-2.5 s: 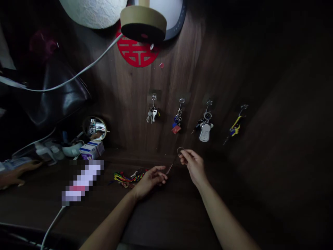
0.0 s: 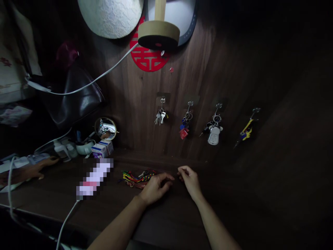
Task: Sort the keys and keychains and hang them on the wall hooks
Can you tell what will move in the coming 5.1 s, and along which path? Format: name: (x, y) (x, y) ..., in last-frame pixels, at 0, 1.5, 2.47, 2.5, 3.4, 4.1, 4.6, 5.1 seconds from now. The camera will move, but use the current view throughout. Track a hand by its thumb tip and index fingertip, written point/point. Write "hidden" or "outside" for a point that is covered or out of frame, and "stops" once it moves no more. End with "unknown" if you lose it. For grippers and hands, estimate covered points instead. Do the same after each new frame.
multicolored braided tassel keychain: (132, 179) (143, 182) (186, 187) (189, 189) (178, 170) (177, 160) (176, 160) (174, 169)
left hand: (172, 183)/(175, 181) (145, 179)/(146, 178) (169, 157)/(167, 162) (168, 157)/(166, 162) (161, 164)/(163, 162) (161, 163)/(161, 159) (160, 161)/(161, 161) (160, 160)/(160, 161)
right hand: (179, 168)/(179, 171) (178, 168)/(178, 172) (177, 169)/(175, 162) (177, 169)/(176, 162) (174, 169)/(175, 165) (182, 166)/(181, 160) (184, 165)/(182, 162) (178, 169)/(174, 164)

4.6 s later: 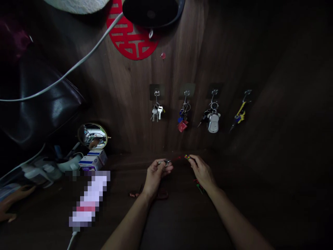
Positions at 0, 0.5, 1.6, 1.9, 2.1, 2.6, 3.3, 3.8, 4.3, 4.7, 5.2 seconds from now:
multicolored braided tassel keychain: (189, 159) (185, 171) (253, 153) (263, 123) (262, 116) (268, 113) (242, 126) stops
brown leather strap keychain: (159, 195) (159, 195) (159, 195) (159, 195) (159, 195) (159, 195) (159, 195) (159, 195) (159, 195) (164, 190) (180, 179)
left hand: (166, 162)/(166, 161) (166, 161)/(165, 162) (182, 176)/(179, 181) (182, 177)/(179, 181) (182, 177)/(180, 181) (182, 176)/(181, 180) (174, 178)/(178, 178) (171, 174)/(175, 173) (153, 162)/(152, 159) (161, 191)/(160, 180) (174, 175)/(171, 176)
right hand: (190, 160)/(187, 157) (185, 165)/(180, 161) (235, 136)/(230, 137) (246, 113)/(246, 110) (246, 102)/(249, 100) (256, 100)/(261, 100) (235, 135)/(240, 134) (198, 163)/(195, 160) (183, 176)/(178, 178) (182, 175)/(179, 178) (183, 175)/(176, 173)

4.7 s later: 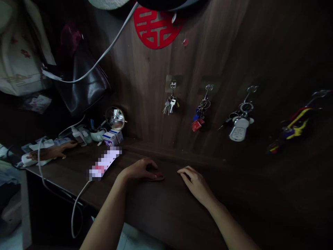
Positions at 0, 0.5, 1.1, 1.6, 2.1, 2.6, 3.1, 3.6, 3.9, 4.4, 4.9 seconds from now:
key on red cord loop: hidden (177, 169) (181, 169) (183, 169) (180, 165) (177, 169) (177, 171) (180, 178) (192, 171) (276, 144) (314, 116)
brown leather strap keychain: (155, 176) (173, 172) (172, 166) (172, 162) (171, 157) stops
left hand: (155, 178)/(158, 169) (172, 170)/(170, 170) (168, 157)/(164, 158) (166, 159)/(169, 154) (181, 171)/(182, 165) (179, 165)/(180, 166) (180, 168)/(178, 174) (183, 174)/(181, 180) (181, 171)/(181, 168) (179, 170)/(179, 171) (179, 170)/(179, 171)
right hand: (182, 173)/(177, 174) (182, 173)/(176, 169) (185, 167)/(184, 171) (188, 164)/(187, 167) (183, 168)/(179, 158) (186, 165)/(181, 161) (189, 166)/(183, 159) (185, 168)/(180, 168) (199, 165)/(195, 163) (287, 139)/(285, 130) (325, 104)/(326, 102)

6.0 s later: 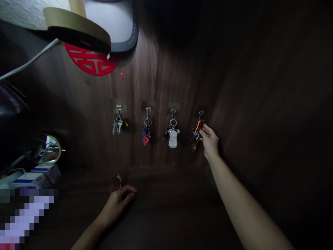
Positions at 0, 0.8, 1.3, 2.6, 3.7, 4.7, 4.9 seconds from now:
brown leather strap keychain: (116, 182) (116, 182) (116, 182) (118, 189) (116, 176) (128, 184) (128, 183)
left hand: (134, 193)/(136, 194) (132, 192)/(134, 192) (125, 186)/(126, 185) (125, 202)/(118, 196) (125, 185)/(130, 181) (123, 183)/(124, 177) (120, 181)/(119, 175)
right hand: (200, 131)/(202, 125) (176, 165)/(174, 161) (150, 180)/(148, 181) (148, 186)/(145, 188) (130, 192)/(127, 191) (144, 182)/(140, 178) (145, 182)/(141, 177)

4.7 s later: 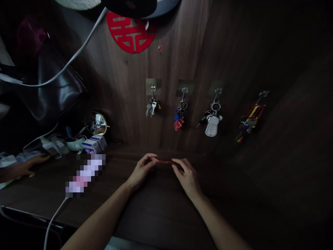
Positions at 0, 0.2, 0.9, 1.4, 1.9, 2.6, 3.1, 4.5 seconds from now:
brown leather strap keychain: (164, 162) (164, 162) (159, 164) (165, 161) (240, 127) (261, 124) (255, 121) (253, 121)
left hand: (156, 161)/(156, 157) (153, 159)/(152, 154) (151, 156)/(149, 154) (150, 156)/(149, 153) (156, 161)/(154, 159) (156, 162)/(155, 160) (156, 163)/(156, 162) (157, 173)/(158, 178)
right hand: (175, 165)/(171, 161) (177, 165)/(172, 160) (166, 174)/(164, 168) (177, 163)/(174, 167) (257, 143)/(248, 142) (263, 129)/(259, 133) (241, 145)/(241, 145) (183, 177)/(179, 178)

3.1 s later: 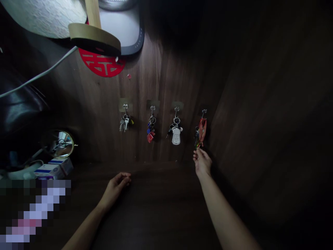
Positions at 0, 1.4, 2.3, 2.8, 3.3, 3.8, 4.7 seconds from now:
left hand: (130, 177)/(130, 176) (131, 187)/(133, 192) (116, 198)/(120, 204) (106, 193)/(108, 206) (31, 211)/(57, 164) (44, 214)/(64, 169) (90, 213)/(97, 213)
right hand: (196, 149)/(197, 149) (157, 186)/(154, 188) (124, 204)/(124, 205) (119, 205)/(116, 207) (166, 175)/(168, 155) (157, 171)/(160, 155) (106, 205)/(110, 215)

